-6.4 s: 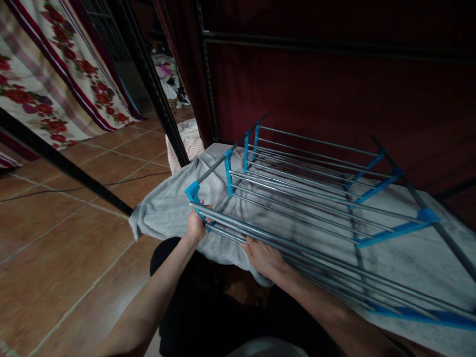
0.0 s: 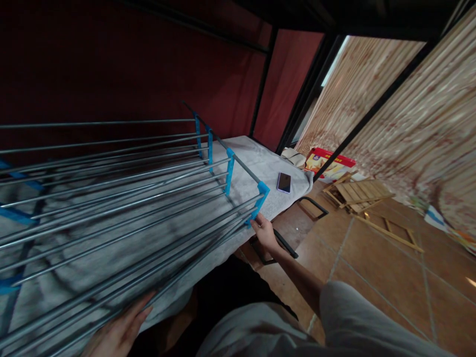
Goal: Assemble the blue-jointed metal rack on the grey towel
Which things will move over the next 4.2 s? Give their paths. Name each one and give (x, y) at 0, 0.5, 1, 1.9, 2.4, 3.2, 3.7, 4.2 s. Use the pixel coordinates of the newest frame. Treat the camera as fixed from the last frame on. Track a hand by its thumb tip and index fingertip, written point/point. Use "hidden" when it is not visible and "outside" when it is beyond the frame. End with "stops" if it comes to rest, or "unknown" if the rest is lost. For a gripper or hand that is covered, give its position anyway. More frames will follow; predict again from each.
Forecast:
metal rack with blue joints: (138, 203) (134, 203) (139, 206) (140, 217) (142, 215) (127, 225) (97, 237) (106, 237)
right hand: (251, 222)/(247, 216) (251, 223)/(248, 218) (251, 223)/(247, 220) (177, 282)/(148, 286) (178, 279)/(152, 286) outside unknown

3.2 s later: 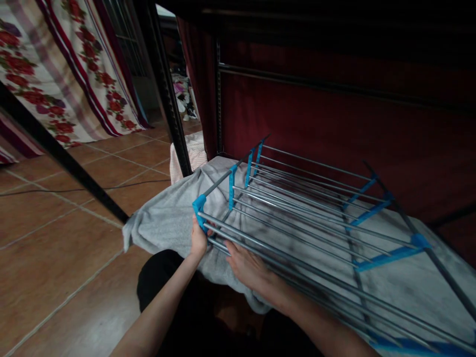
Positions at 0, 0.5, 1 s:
right hand: (228, 259)/(224, 243) (216, 261)/(203, 243) (229, 229)/(227, 221)

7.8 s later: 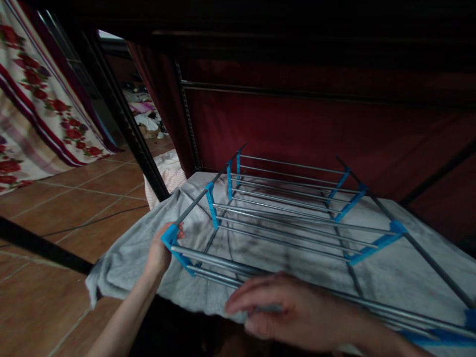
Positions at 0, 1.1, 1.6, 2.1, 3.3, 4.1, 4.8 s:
metal rack with blue joints: (286, 230) (278, 211) (279, 215) (275, 215) (274, 213) (288, 218) (301, 210)
left hand: (175, 220)/(180, 219) (217, 189)/(216, 195) unknown
right hand: (246, 310)/(222, 307) (233, 202)/(235, 202) (233, 199)/(232, 199) (230, 202)/(232, 203) (230, 199)/(232, 204) (268, 194)/(263, 187) (387, 207)/(374, 210)

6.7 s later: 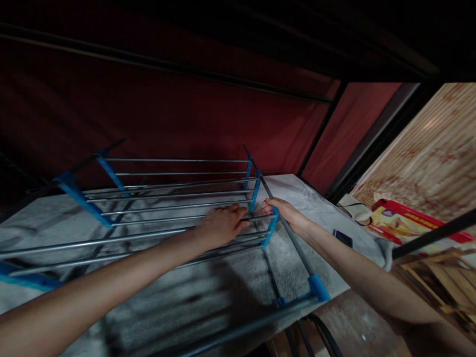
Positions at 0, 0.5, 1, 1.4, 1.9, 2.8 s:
metal rack with blue joints: (193, 230) (187, 238) (194, 233) (186, 233) stops
left hand: (248, 223)/(247, 214) (96, 193)/(97, 186) unknown
right hand: (264, 200)/(263, 204) (268, 195)/(267, 194) (255, 177)/(254, 173) (216, 190)/(215, 187) (215, 186)/(214, 186) (215, 186)/(213, 186)

